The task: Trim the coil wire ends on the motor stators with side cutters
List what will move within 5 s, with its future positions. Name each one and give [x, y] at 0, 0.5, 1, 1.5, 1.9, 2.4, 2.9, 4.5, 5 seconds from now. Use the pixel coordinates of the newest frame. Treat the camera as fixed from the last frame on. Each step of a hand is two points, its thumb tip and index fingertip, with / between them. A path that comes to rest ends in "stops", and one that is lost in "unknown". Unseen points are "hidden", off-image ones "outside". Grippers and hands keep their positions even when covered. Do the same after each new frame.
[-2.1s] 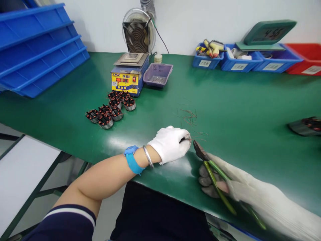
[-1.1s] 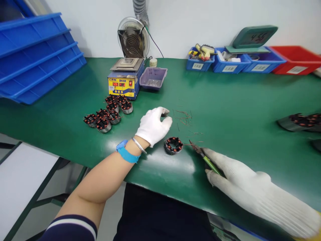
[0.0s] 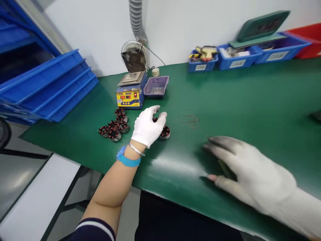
copper-wound motor stator: [164, 133] [179, 142] [182, 143] [191, 144] [191, 144] [196, 149] [197, 154] [173, 125] [191, 154]
copper-wound motor stator: [155, 120] [145, 122] [137, 124] stops
left hand: [165, 113]/[160, 107] [184, 157]/[176, 123] [189, 166]/[187, 130] [196, 153]/[190, 133] [192, 153]/[191, 134] [200, 156]/[194, 143] [203, 167]/[196, 135] [188, 132]/[172, 118] [198, 168]/[186, 150]

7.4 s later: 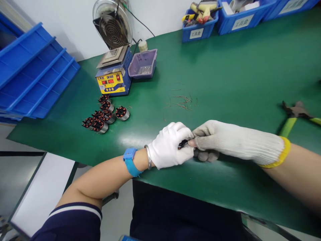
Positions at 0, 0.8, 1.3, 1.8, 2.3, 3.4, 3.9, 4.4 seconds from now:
copper-wound motor stator: [185, 144] [183, 145] [188, 142] [195, 143] [198, 149] [173, 132] [176, 130] [175, 127]
left hand: [191, 144]/[190, 142] [199, 161]/[191, 128] [195, 129]/[188, 134] [188, 128]/[175, 137] [199, 159]/[185, 150] [178, 139]/[176, 125] [179, 130]/[177, 129] [179, 128]/[178, 131]

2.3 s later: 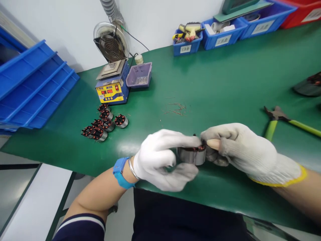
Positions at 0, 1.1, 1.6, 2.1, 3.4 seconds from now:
green-handled side cutters: [278, 118] [278, 118] [278, 118] hidden [199, 147]
copper-wound motor stator: [193, 153] [170, 138] [173, 135] [172, 133] [175, 135]
left hand: [194, 162]/[182, 154] [175, 144]/[173, 130] [176, 136]/[174, 135] [176, 133]/[175, 136] [176, 135]/[177, 136]

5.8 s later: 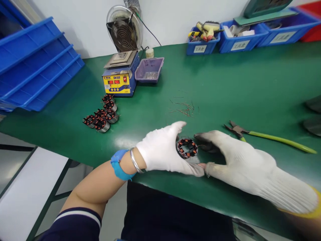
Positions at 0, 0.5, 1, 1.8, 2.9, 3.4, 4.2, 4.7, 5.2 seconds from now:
copper-wound motor stator: [187, 149] [186, 147] [184, 145] [189, 144] [184, 146] [184, 145] [186, 147] [189, 153] [192, 154]
left hand: [199, 166]/[183, 120] [188, 156]/[186, 141] [188, 154]/[184, 140] [196, 154]/[187, 116] [189, 160]/[188, 139] [192, 160]/[181, 139] [195, 156]/[196, 139] [197, 154]/[194, 151] [196, 155]/[193, 152]
right hand: [202, 158]/[195, 140] [200, 148]/[197, 151] [196, 146]/[198, 150] [203, 137]/[200, 141] [195, 149]/[191, 136] unknown

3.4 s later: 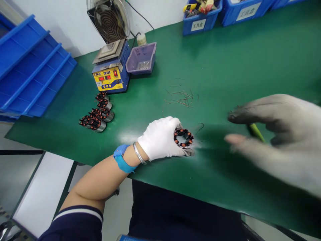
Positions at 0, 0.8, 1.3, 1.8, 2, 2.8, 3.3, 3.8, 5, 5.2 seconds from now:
copper-wound motor stator: [183, 138] [186, 140] [189, 146] [192, 147] [191, 146] [192, 147] [188, 148] [193, 146] [199, 154] [194, 145]
left hand: [191, 153]/[179, 132] [194, 149]/[195, 130] [196, 147]/[194, 143] [195, 148]/[192, 145] [196, 147]/[193, 145] [196, 149]/[192, 146] [202, 161]/[196, 133] [198, 138]/[190, 142] [205, 156]/[200, 138] [202, 149]/[197, 127]

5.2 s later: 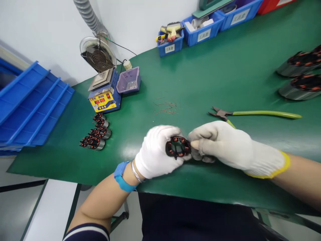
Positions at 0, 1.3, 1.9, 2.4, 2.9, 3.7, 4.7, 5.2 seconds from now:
green-handled side cutters: [227, 116] [227, 116] [204, 129] [185, 140] [182, 141] [185, 132] [182, 127] [182, 127]
copper-wound motor stator: [178, 147] [160, 134] [159, 134] [160, 133] [160, 133] [151, 140] hidden hidden
copper-wound motor stator: [102, 123] [102, 123] [102, 123] [102, 123] [102, 123] [102, 123] [135, 128] [155, 132]
left hand: [187, 150]/[179, 132] [163, 134]/[164, 133] [164, 131]/[164, 133] [165, 131]/[165, 133] [165, 132]/[166, 133] [137, 111]/[141, 113] [115, 114]/[111, 112] [162, 136]/[152, 119]

